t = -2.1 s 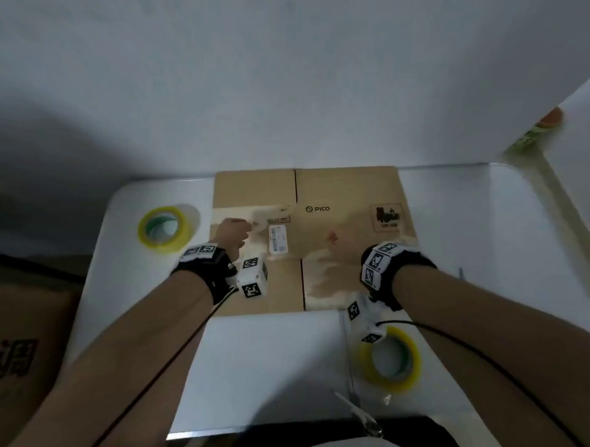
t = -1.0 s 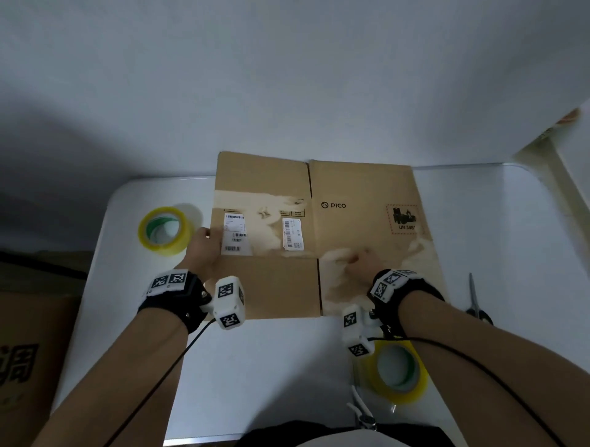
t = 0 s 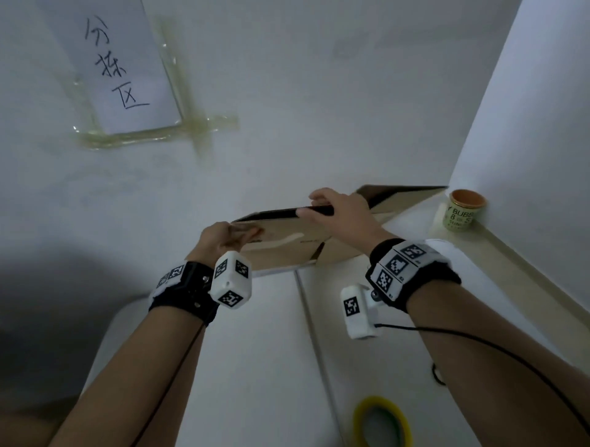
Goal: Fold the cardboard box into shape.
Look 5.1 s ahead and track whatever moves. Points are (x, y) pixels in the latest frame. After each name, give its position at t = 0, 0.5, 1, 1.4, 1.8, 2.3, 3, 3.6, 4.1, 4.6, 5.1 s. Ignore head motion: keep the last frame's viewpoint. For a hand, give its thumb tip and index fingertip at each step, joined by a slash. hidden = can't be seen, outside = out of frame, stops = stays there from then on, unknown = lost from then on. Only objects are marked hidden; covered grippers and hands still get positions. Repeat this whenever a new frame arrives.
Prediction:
brown cardboard box: (318, 235) (337, 217) (327, 197) (332, 219) (312, 241) (291, 249) (307, 254) (291, 288) (286, 291) (289, 289) (298, 279)
left hand: (236, 236)/(246, 234) (257, 208)/(267, 200) (275, 170)/(272, 165) (249, 179)/(248, 183) (221, 216)/(223, 218) (225, 201)/(221, 214) (229, 230)/(229, 236) (224, 289)/(229, 289) (218, 300)/(213, 285) (260, 227)/(269, 216) (303, 234)/(306, 233)
right hand: (301, 206)/(308, 202) (314, 195)/(322, 175) (335, 141)/(342, 145) (321, 154)/(334, 129) (309, 204)/(316, 198) (305, 226)/(300, 224) (345, 243)/(334, 239) (335, 291)/(326, 293) (299, 271)/(320, 291) (344, 250)/(347, 253) (358, 243)/(359, 238)

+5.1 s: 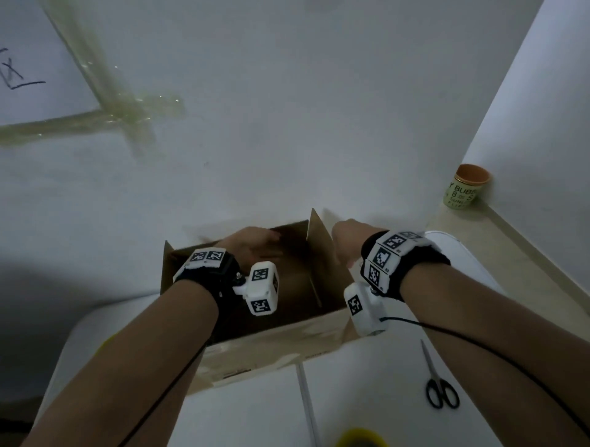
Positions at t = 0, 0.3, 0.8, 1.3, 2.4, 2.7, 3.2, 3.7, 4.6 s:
brown cardboard box: (272, 300) (280, 302) (267, 297) (256, 298) (250, 309) (253, 322) (257, 319) (258, 317) (273, 309)
left hand: (279, 243)/(283, 240) (270, 231)/(279, 222) (264, 235)/(268, 224) (250, 231)/(258, 225) (241, 323)/(236, 341) (255, 355)/(255, 342) (239, 316)/(234, 296) (233, 326)/(196, 283) (225, 298)/(221, 280)
right hand: (344, 258)/(346, 249) (326, 265)/(330, 262) (285, 285)/(293, 286) (273, 264)/(283, 266) (249, 260)/(267, 281) (258, 266)/(274, 281) (288, 248)/(296, 258) (293, 287)/(294, 252) (318, 294)/(329, 274)

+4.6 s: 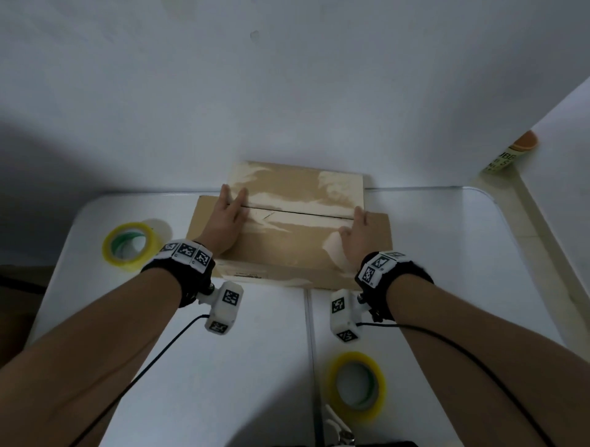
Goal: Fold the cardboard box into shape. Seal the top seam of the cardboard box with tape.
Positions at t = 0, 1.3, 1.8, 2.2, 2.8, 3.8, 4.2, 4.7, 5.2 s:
brown cardboard box: (295, 230) (310, 249) (310, 247) (311, 248) (305, 246) stops
yellow tape roll: (356, 386) (350, 374) (352, 348) (352, 350) (366, 297) (330, 224) stops
left hand: (247, 209)/(243, 189) (330, 304)/(321, 240) (331, 306)/(320, 240) (332, 306)/(321, 240) (334, 301)/(321, 239) (279, 199)/(284, 203) (310, 187)/(306, 212) (304, 200)/(305, 205) (302, 199)/(299, 208)
right hand: (347, 225)/(361, 207) (373, 370)/(362, 367) (374, 392)/(373, 369) (373, 392)/(374, 371) (372, 277)/(377, 282) (343, 186)/(354, 218) (344, 188)/(353, 219) (342, 189)/(353, 220) (337, 190)/(349, 222)

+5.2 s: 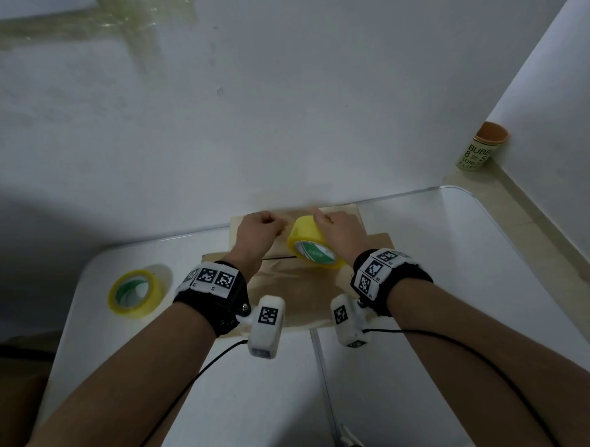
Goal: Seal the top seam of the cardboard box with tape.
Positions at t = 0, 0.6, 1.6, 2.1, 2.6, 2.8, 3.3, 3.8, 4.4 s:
yellow tape roll: (315, 242) (291, 240) (283, 243) (287, 245) (284, 244) stops
left hand: (284, 222)/(283, 230) (240, 241)/(243, 244) (231, 250)/(234, 254) (183, 241)/(187, 247) (208, 265)/(208, 268) (211, 267)/(210, 271) (230, 273)/(233, 274) (226, 275)/(232, 277) (218, 249)/(249, 264)
right hand: (314, 208)/(330, 235) (271, 222)/(284, 224) (259, 218)/(286, 229) (254, 223)/(281, 229) (248, 229)/(274, 229) (252, 230)/(272, 231) (252, 232)/(273, 233) stops

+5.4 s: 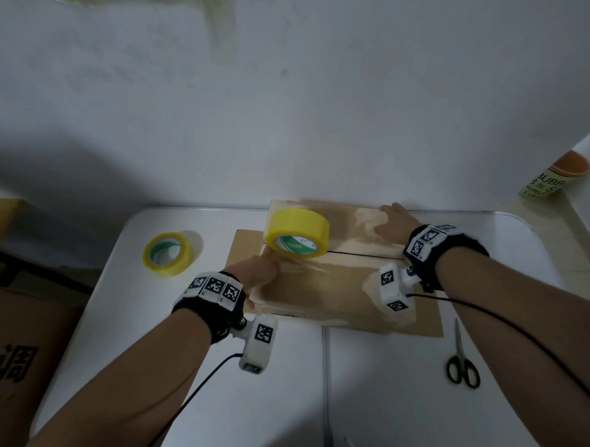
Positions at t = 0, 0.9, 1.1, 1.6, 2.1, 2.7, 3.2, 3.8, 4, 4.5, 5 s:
brown cardboard box: (336, 265) (341, 298) (341, 307) (327, 312) (315, 309) (311, 303) (305, 312) (309, 314) (310, 317) (313, 315) (307, 310)
yellow tape roll: (297, 233) (297, 233) (297, 233) (297, 233) (316, 238) (311, 239) (317, 259) (328, 291) (325, 289) (324, 297) (335, 336)
left hand: (276, 259)/(276, 246) (309, 246)/(305, 224) (302, 246)/(304, 226) (288, 271)/(292, 248) (333, 381)/(331, 294) (306, 389)/(319, 305) (308, 391)/(318, 305) (314, 386)/(319, 308) (314, 386)/(314, 308) (316, 386)/(307, 302) (316, 386)/(305, 302)
right hand: (374, 229)/(382, 208) (387, 294)/(430, 290) (380, 305)/(426, 305) (357, 250)/(365, 242) (310, 239)/(307, 247) (301, 229)/(303, 241) (305, 242)/(306, 239) (319, 275)/(319, 265) (311, 281)/(315, 265) (326, 294)/(321, 292) (328, 323)/(320, 352)

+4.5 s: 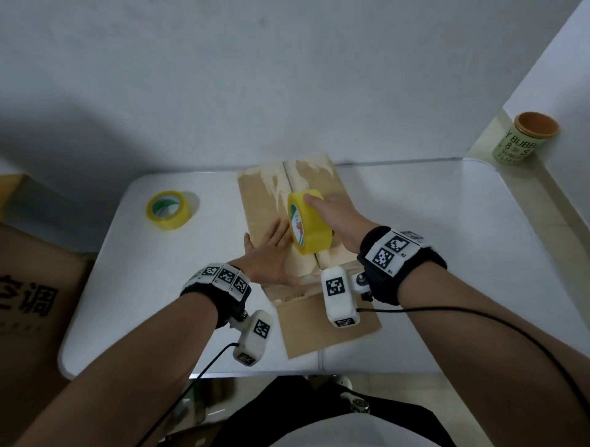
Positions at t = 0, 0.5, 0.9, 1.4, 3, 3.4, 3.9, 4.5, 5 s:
yellow tape roll: (310, 222) (319, 250) (340, 295) (340, 304) (332, 305) (332, 307) stops
left hand: (305, 286)/(295, 224) (305, 287)/(293, 226) (306, 283)/(295, 226) (305, 282)/(294, 226) (299, 229)/(290, 202) (294, 197)/(296, 179) (315, 222)/(308, 196) (326, 273)/(324, 236) (326, 273)/(321, 236)
right hand: (306, 197)/(304, 204) (309, 216)/(305, 243) (325, 264)/(336, 275) (319, 271)/(334, 290) (325, 287)/(338, 289) unknown

